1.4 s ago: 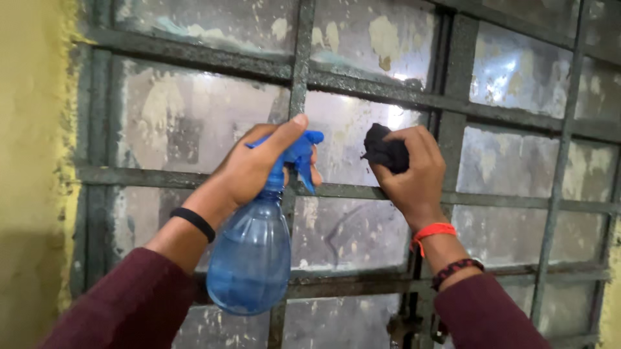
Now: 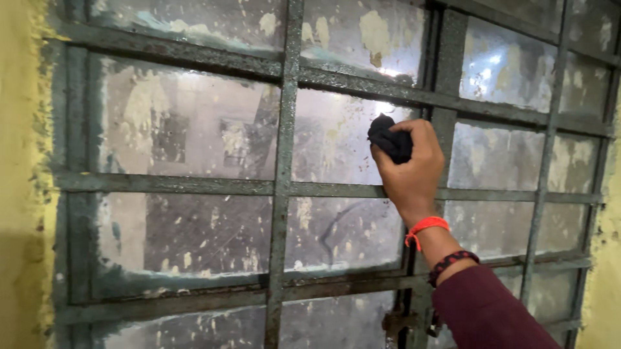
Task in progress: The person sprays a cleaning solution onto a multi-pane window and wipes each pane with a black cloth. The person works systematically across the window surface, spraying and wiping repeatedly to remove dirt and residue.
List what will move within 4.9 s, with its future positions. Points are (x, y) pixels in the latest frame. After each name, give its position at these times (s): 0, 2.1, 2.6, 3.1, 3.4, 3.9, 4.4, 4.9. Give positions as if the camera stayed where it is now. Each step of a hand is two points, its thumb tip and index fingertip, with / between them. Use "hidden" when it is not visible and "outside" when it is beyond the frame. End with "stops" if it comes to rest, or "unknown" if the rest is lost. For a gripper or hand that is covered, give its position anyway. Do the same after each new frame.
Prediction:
blue spray bottle: hidden hidden hidden outside (223, 248) (169, 235) (162, 239) (144, 247)

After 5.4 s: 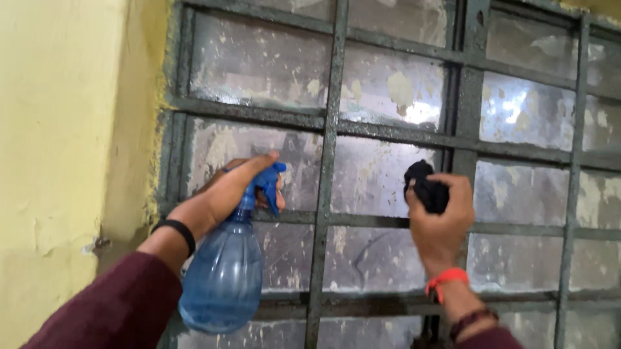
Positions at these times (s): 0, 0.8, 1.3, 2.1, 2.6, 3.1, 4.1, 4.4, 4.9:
blue spray bottle: (228, 257) (229, 259) (234, 260) (240, 255) (230, 263) (219, 272) outside outside outside
black cloth: (426, 188) (372, 261) (407, 290) outside outside outside outside outside outside
left hand: (272, 152)/(279, 182) (275, 156)/(279, 184) (275, 163)/(281, 187) (278, 165)/(282, 189) (279, 185)/(280, 208) (270, 199)/(272, 213) (267, 341)/(260, 346) outside outside
right hand: (410, 190)/(429, 185) (375, 270)/(380, 246) (425, 269)/(410, 254) outside outside/(364, 346) outside/(361, 337) outside/(352, 346) outside/(343, 345) outside/(346, 344)

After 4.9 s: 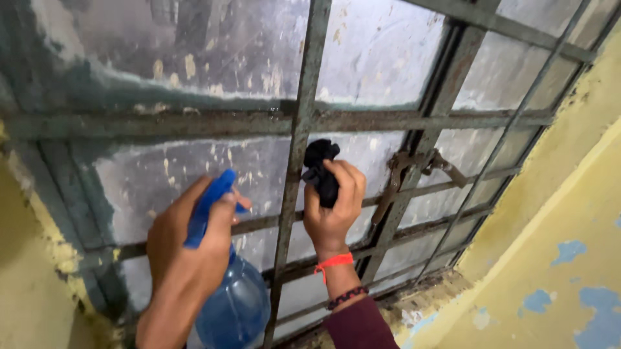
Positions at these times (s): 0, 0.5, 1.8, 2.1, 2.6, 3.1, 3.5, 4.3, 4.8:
blue spray bottle: (232, 284) (226, 297) (226, 288) (230, 279) (237, 275) (231, 283) (231, 280) (235, 286) (232, 291)
black cloth: (321, 171) (364, 174) (356, 171) (359, 166) (363, 166) (359, 174) (361, 172) (353, 180) (349, 184)
left hand: (227, 194)/(236, 195) (216, 200)/(227, 201) (227, 196)/(232, 204) (231, 185)/(237, 196) (236, 187)/(243, 193) (231, 191)/(237, 196) (233, 193)/(239, 198) (232, 195)/(233, 201) (239, 203)/(239, 199)
right hand: (316, 182)/(330, 163) (351, 168)/(372, 157) (348, 169)/(368, 159) (347, 166)/(367, 156) (350, 163)/(372, 157) (347, 168)/(368, 165) (348, 170)/(369, 165) (343, 175)/(367, 158) (339, 175)/(363, 160)

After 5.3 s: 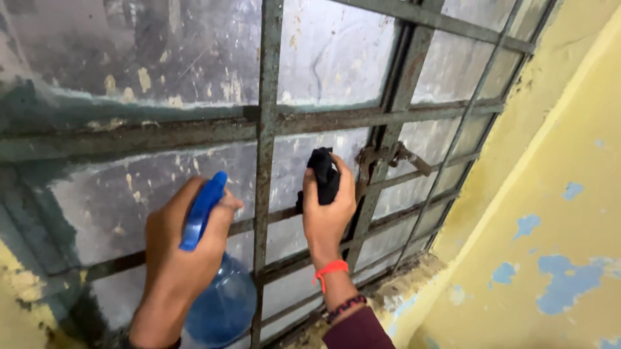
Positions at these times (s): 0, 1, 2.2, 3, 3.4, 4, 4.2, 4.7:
blue spray bottle: (223, 280) (254, 255) (244, 251) (328, 212) (292, 230) (341, 205) (366, 231) (366, 231)
black cloth: (323, 176) (331, 156) (304, 169) (382, 189) (387, 210) (385, 190) (385, 179) (389, 179)
left hand: (225, 198)/(230, 201) (280, 171)/(271, 182) (261, 168)/(269, 181) (349, 191)/(338, 194) (298, 223)/(292, 225) (351, 177)/(339, 183) (364, 164)/(350, 182) (365, 160)/(351, 178)
right hand: (310, 170)/(332, 156) (311, 163)/(331, 144) (301, 178)/(309, 148) (372, 180)/(389, 168) (376, 209)/(392, 194) (389, 185)/(393, 166) (391, 180)/(391, 160) (389, 176)/(391, 160)

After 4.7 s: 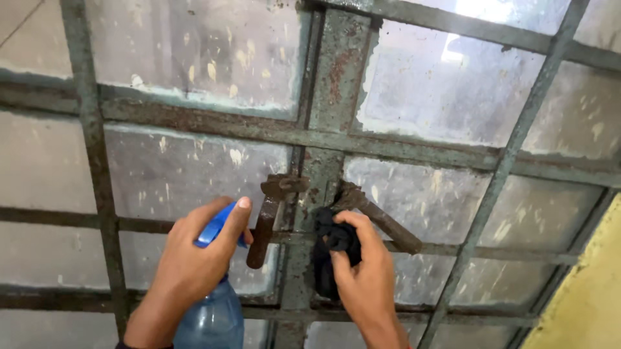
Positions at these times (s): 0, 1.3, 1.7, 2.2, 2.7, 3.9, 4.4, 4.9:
blue spray bottle: (213, 306) (212, 312) (209, 293) (284, 293) (305, 236) (228, 190) (228, 193) (233, 186)
black cloth: (335, 247) (339, 255) (367, 259) (485, 183) (482, 176) (398, 91) (421, 86) (431, 74)
left hand: (248, 199)/(245, 223) (250, 203)/(254, 219) (244, 196)/(247, 204) (348, 185)/(335, 189) (386, 99)/(364, 123) (271, 49)/(290, 78) (274, 51)/(290, 80) (277, 46)/(294, 76)
right hand: (339, 243)/(343, 219) (339, 240)/(349, 217) (367, 234)/(379, 210) (491, 150)/(513, 139) (482, 146)/(504, 136) (406, 97)/(413, 59) (405, 106)/(416, 75) (419, 88)/(434, 63)

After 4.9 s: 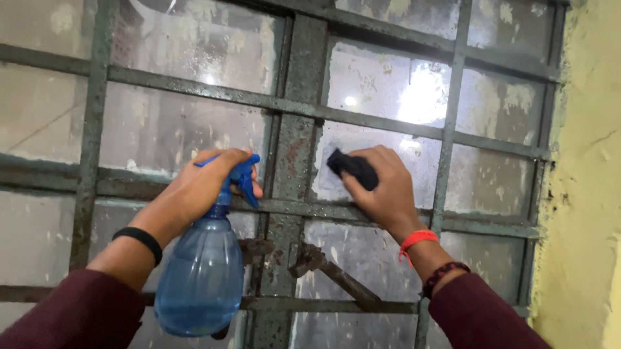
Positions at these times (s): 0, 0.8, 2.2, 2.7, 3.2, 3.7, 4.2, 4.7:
black cloth: (352, 169) (341, 182) (356, 176) (355, 176) (355, 176) (356, 177) (348, 171) (373, 153)
right hand: (346, 178)/(352, 162) (338, 191)/(340, 172) (347, 177)/(359, 168) (347, 176)/(360, 167) (346, 177)/(358, 169) (348, 178)/(360, 170) (348, 177)/(355, 156) (364, 153)/(378, 142)

